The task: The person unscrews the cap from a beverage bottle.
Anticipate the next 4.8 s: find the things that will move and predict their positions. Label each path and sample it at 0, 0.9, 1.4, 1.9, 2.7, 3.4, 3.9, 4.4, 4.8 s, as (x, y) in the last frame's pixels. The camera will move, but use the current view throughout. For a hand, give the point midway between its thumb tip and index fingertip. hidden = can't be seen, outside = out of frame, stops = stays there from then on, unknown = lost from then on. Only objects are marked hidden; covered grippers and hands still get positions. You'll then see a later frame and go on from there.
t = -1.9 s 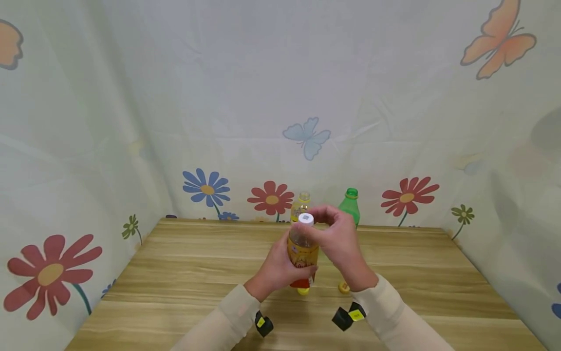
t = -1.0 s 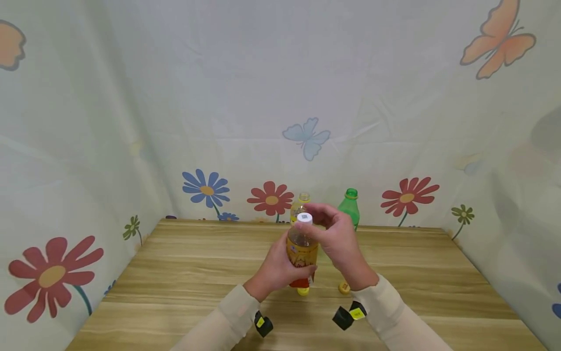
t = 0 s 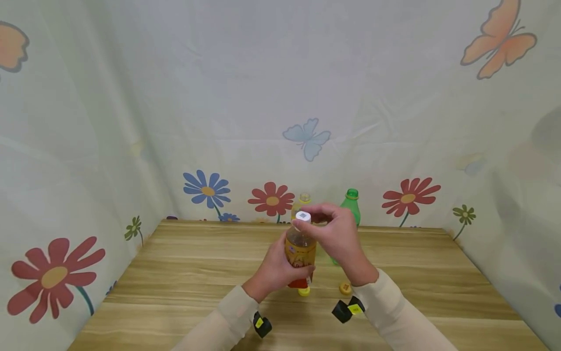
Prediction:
amber tea bottle with orange label: (300, 253) (287, 246) (272, 234) (264, 226) (261, 227) stops
white bottle cap: (302, 217) (301, 215) (294, 224) (283, 239) (262, 261) (255, 279) (254, 287) stops
left hand: (313, 246) (301, 240) (286, 228) (277, 222) (273, 222) stops
right hand: (301, 216) (301, 214) (295, 223) (285, 238) (265, 260) (258, 279) (257, 288) stops

